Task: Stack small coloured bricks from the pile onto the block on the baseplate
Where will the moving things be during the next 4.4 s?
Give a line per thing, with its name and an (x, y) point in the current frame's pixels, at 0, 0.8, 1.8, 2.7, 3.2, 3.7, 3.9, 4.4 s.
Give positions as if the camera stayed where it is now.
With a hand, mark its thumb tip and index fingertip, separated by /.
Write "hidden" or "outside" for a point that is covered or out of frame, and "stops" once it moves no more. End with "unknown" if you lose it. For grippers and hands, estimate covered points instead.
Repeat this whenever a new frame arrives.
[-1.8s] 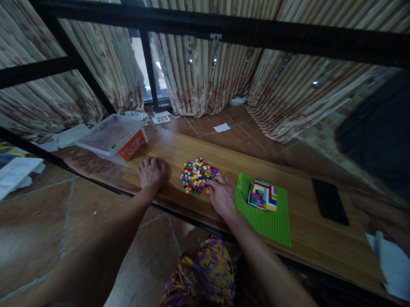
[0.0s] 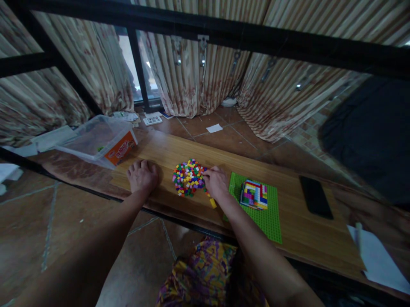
right hand: (204, 176)/(201, 176) (204, 177)/(201, 176) (200, 179)/(197, 181) (250, 188)/(245, 190) (252, 189)/(248, 192) (251, 193)/(245, 192) (251, 193)/(244, 192) (248, 202)/(240, 199)

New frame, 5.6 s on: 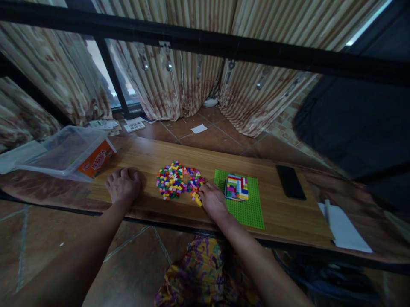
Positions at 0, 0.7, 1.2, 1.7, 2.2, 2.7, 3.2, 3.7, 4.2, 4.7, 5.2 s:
right hand: (201, 192)/(198, 194) (240, 191)/(237, 192) (237, 184)/(235, 187) (237, 183)/(237, 186) (250, 180)/(249, 184) (209, 188)/(203, 190) (205, 180)/(199, 182) stops

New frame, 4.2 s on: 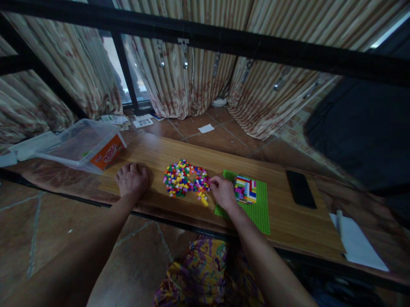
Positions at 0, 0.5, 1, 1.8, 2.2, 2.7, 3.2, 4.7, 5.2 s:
small pink brick: (209, 182) (208, 182) (208, 181) (247, 186) (241, 186) (241, 188) (241, 188) hidden hidden
left hand: (143, 169)/(137, 166) (144, 169)/(137, 166) (144, 169)/(138, 166) (144, 170)/(138, 166) (144, 170)/(138, 166) (144, 169)/(138, 166) (144, 169)/(138, 166) (144, 167)/(135, 164) (155, 185)/(153, 180)
right hand: (212, 183)/(207, 184) (211, 183)/(206, 184) (211, 182)/(207, 184) (248, 186)/(242, 187) (243, 187)/(239, 188) (245, 187)/(240, 189) (244, 187)/(240, 189) (242, 195)/(256, 183) (242, 195)/(253, 184)

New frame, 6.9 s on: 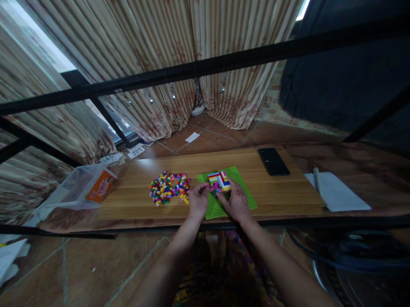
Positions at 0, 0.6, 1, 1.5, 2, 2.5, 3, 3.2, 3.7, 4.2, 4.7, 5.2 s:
left hand: (210, 186)/(210, 185) (212, 185)/(214, 183) (213, 184)/(214, 183) (212, 186)/(216, 187) (214, 188)/(217, 186) (185, 181)/(188, 178) (190, 180)/(192, 182) (198, 183)/(202, 184) (210, 186)/(212, 185) stops

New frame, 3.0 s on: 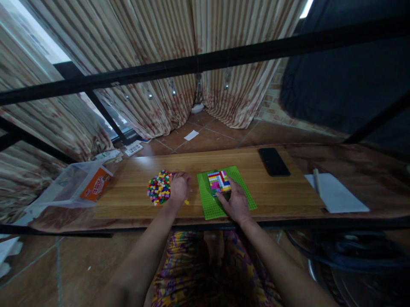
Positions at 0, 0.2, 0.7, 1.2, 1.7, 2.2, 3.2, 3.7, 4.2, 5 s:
long yellow brick: (186, 202) (186, 202) (186, 202) (186, 202) (186, 202) (186, 202) (185, 202) (195, 194) (213, 186) (215, 185)
left hand: (189, 179)/(192, 181) (198, 183)/(201, 184) (210, 186)/(212, 185) (211, 185)/(212, 187) (209, 184)/(212, 187) (209, 184)/(212, 187) (184, 207)/(188, 196) (197, 197)/(197, 193) (210, 186)/(212, 185) (213, 188)/(212, 184)

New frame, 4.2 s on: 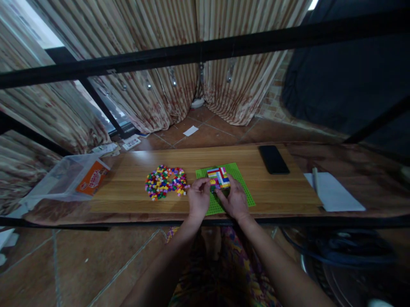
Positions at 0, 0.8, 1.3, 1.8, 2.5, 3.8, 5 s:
left hand: (209, 182)/(211, 181) (212, 184)/(210, 180) (211, 179)/(209, 178) (213, 178)/(210, 177) (207, 177)/(210, 179) (177, 202)/(179, 197) (177, 195)/(179, 191)
right hand: (217, 189)/(225, 174) (217, 189)/(225, 174) (217, 189)/(225, 174) (217, 190)/(226, 174) (217, 189)/(226, 174) (234, 197)/(234, 189) (232, 181)/(232, 175)

